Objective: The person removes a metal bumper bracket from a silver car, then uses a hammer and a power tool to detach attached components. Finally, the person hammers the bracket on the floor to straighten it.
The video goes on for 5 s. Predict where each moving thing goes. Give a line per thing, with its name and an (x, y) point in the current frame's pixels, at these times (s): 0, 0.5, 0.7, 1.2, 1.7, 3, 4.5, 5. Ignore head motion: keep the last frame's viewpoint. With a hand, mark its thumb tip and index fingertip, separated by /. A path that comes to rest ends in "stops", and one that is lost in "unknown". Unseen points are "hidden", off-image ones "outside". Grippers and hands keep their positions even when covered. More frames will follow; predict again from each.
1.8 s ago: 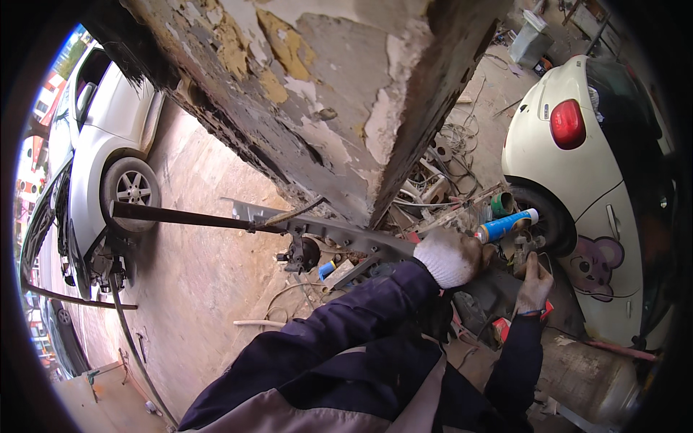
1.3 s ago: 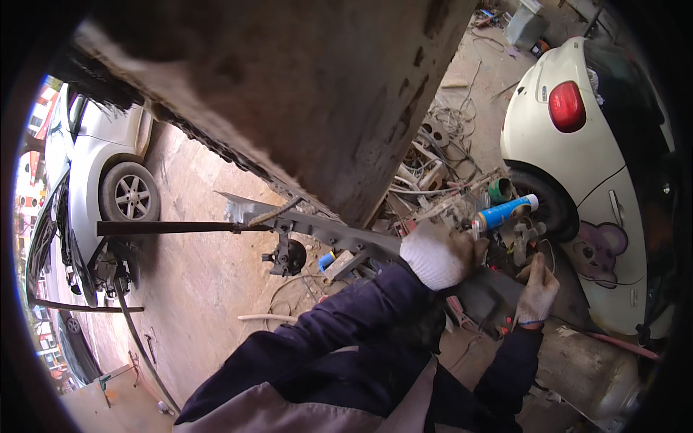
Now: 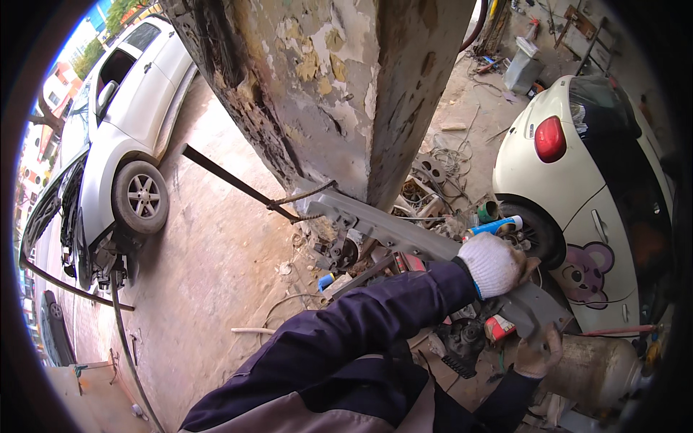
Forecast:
silver metal bracket with two black horns: (433, 246) (438, 241) (438, 238) (414, 212) (444, 198) (195, 317) (105, 344) (101, 366)
left hand: (523, 265)/(505, 266) (531, 249)/(521, 250) (529, 241)/(515, 242) (497, 184)/(479, 191) (475, 135)/(462, 165) (213, 404)/(208, 381) (142, 398)/(144, 399) (134, 407)/(136, 410)
right hand: (533, 326)/(548, 322) (544, 306)/(561, 303) (554, 293)/(567, 282) (562, 207)/(554, 196) (434, 236)/(433, 218) (197, 319)/(201, 316) (96, 324)/(99, 333) (93, 349)/(96, 355)

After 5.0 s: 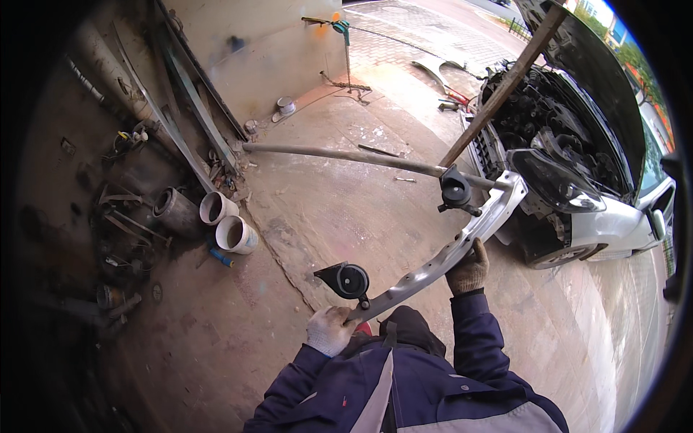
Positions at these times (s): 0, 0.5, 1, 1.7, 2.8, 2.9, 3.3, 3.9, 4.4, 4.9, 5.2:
silver metal bracket with two black horns: (446, 258) (379, 176) (376, 128) (349, 83) (376, 77) (376, 76) (379, 61) (372, 44) (377, 35) stops
left hand: (358, 322)/(349, 315) (322, 225)/(310, 225) (319, 152)/(308, 157) (299, 82)/(292, 86) (345, 52)/(340, 52) (348, 51)/(344, 51) (356, 42)/(356, 40) (354, 35)/(360, 33) (361, 26)/(376, 25) (361, 24)/(376, 17) (363, 23)/(378, 19)
right hand: (479, 240)/(462, 233) (399, 163)/(390, 163) (394, 123)/(384, 126) (371, 88)/(364, 91) (386, 91)/(381, 91) (389, 92)/(383, 91) (392, 77)/(394, 74) (382, 56)/(384, 53) (389, 45)/(386, 45) (392, 51)/(391, 44) (393, 50)/(389, 43)

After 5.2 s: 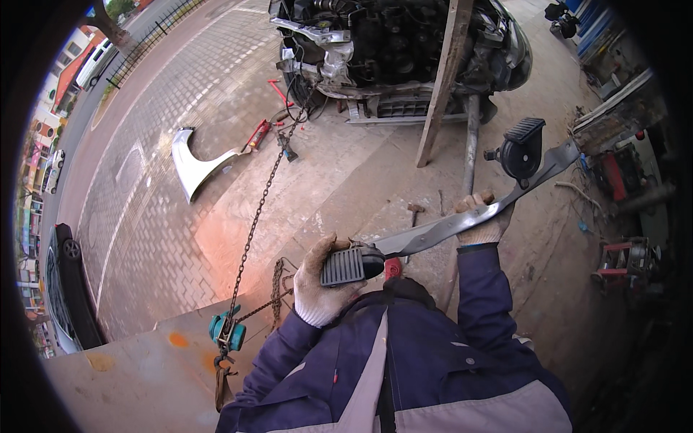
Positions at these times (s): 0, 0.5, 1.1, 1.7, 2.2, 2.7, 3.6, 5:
silver metal bracket with two black horns: (446, 227) (445, 225) (429, 242) (486, 220) (513, 279) (526, 321) (576, 312) (598, 212)
left hand: (365, 282)/(333, 237) (338, 265)/(315, 227) (328, 226)/(317, 209) (368, 224)/(358, 205) (394, 241)/(402, 218) (485, 249)/(505, 221) (567, 314)/(570, 295) (596, 228)/(591, 223)
right hand: (516, 196)/(489, 202) (504, 193)/(474, 183) (491, 200)/(472, 190) (524, 207)/(502, 191) (532, 281)/(526, 269) (545, 329)/(545, 314) (584, 350)/(584, 338) (565, 318)/(565, 318)

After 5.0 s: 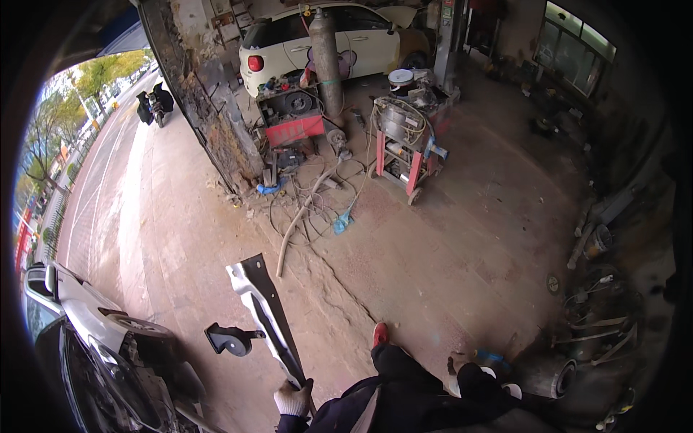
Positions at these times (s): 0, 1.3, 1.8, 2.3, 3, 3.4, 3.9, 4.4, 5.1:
silver metal bracket with two black horns: (287, 357) (338, 154) (342, 160) (348, 144) (353, 137) (357, 125) (372, 104) (393, 95) (412, 94)
cordless impact wrench: (420, 101) (420, 101) (423, 99) (435, 97) (453, 118) (459, 121) (477, 136) (491, 146) (494, 149)
left hand: (310, 383)/(301, 385) (344, 163)/(346, 177) (348, 170)/(353, 179) (351, 150)/(354, 161) (356, 145)/(359, 156) (366, 137)/(361, 143) (379, 116)/(374, 118) (401, 107)/(395, 107) (417, 100)/(407, 105)
right hand: (452, 356)/(452, 362) (437, 100)/(441, 104) (420, 101)/(429, 102) (432, 99)/(434, 99) (451, 122)/(452, 120) (459, 124)/(460, 122) (481, 139)/(477, 137) (492, 146)/(489, 148) (494, 149)/(492, 151)

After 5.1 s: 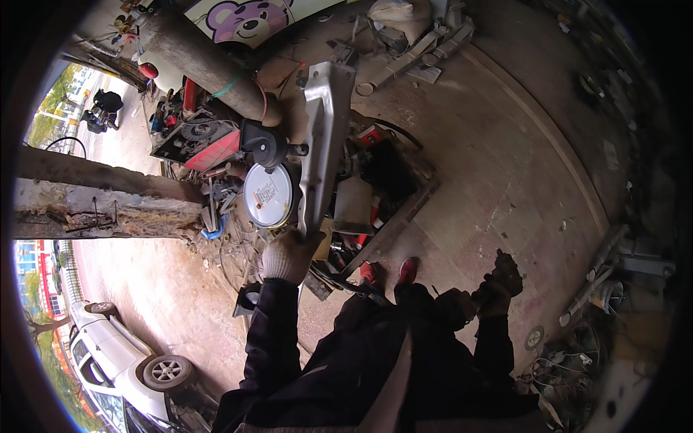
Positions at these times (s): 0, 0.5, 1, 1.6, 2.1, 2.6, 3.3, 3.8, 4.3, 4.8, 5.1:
cordless impact wrench: (489, 287) (482, 295) (475, 292) (479, 289) (477, 287) (474, 288) (473, 290) (473, 296) (468, 299) (463, 298) (460, 297)
flat yellowish square scraper card: (324, 244) (324, 244) hidden hidden (344, 252) (356, 263) (314, 251) (286, 241) (293, 229) (288, 236) (285, 240)
left hand: (321, 236)/(303, 243) (323, 240)/(304, 233) (326, 242)/(304, 234) (323, 252)/(320, 239) (343, 283)/(343, 273) (347, 285)/(348, 278) (249, 253)/(249, 250) (279, 260)/(283, 254) (291, 249)/(299, 241) (302, 239)/(306, 226) (303, 255)/(305, 252)
right hand: (491, 281)/(488, 275) (482, 285)/(480, 284) (475, 283)/(472, 280) (474, 281)/(473, 279) (472, 278)/(471, 278) (470, 279)/(469, 278) (468, 282)/(470, 280) (468, 289)/(470, 287) (465, 291)/(464, 291) (455, 295)/(458, 289) (452, 294)/(455, 288)

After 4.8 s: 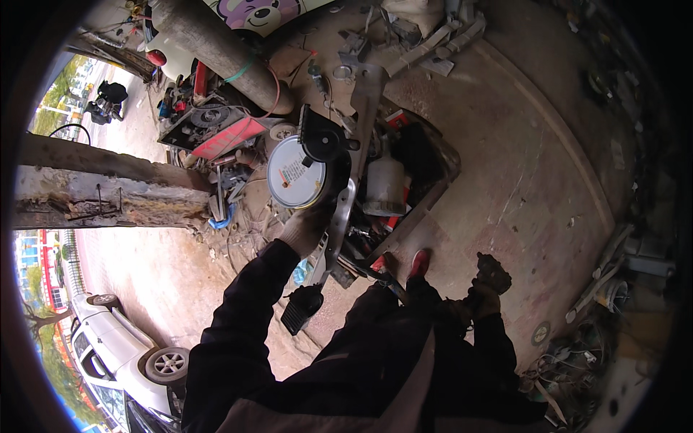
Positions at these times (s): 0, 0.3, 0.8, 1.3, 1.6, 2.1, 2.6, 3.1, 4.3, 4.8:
cordless impact wrench: (482, 288) (479, 287) (476, 273) (495, 273) (502, 265) (465, 276) (440, 304) (433, 325) (425, 301) (451, 203)
small chrome socket: hidden hidden hidden hidden hidden (404, 291) (379, 316) (375, 322) hidden (389, 193)
left hand: (324, 224)/(328, 211) (329, 239)/(332, 236) (354, 228)/(353, 218) (355, 227)/(351, 222) (383, 253)/(373, 247) (386, 281)/(414, 277) (365, 304)/(391, 299) (361, 304)/(391, 306) (378, 284)/(392, 272) (361, 228)/(330, 219)
right hand: (474, 285)/(476, 279) (471, 284)/(473, 278) (467, 269)/(469, 269) (489, 265)/(491, 265) (494, 262)/(492, 256) (455, 298)/(451, 270) (432, 325)/(424, 302) (431, 339)/(422, 308) (424, 324)/(410, 300) (444, 221)/(429, 198)

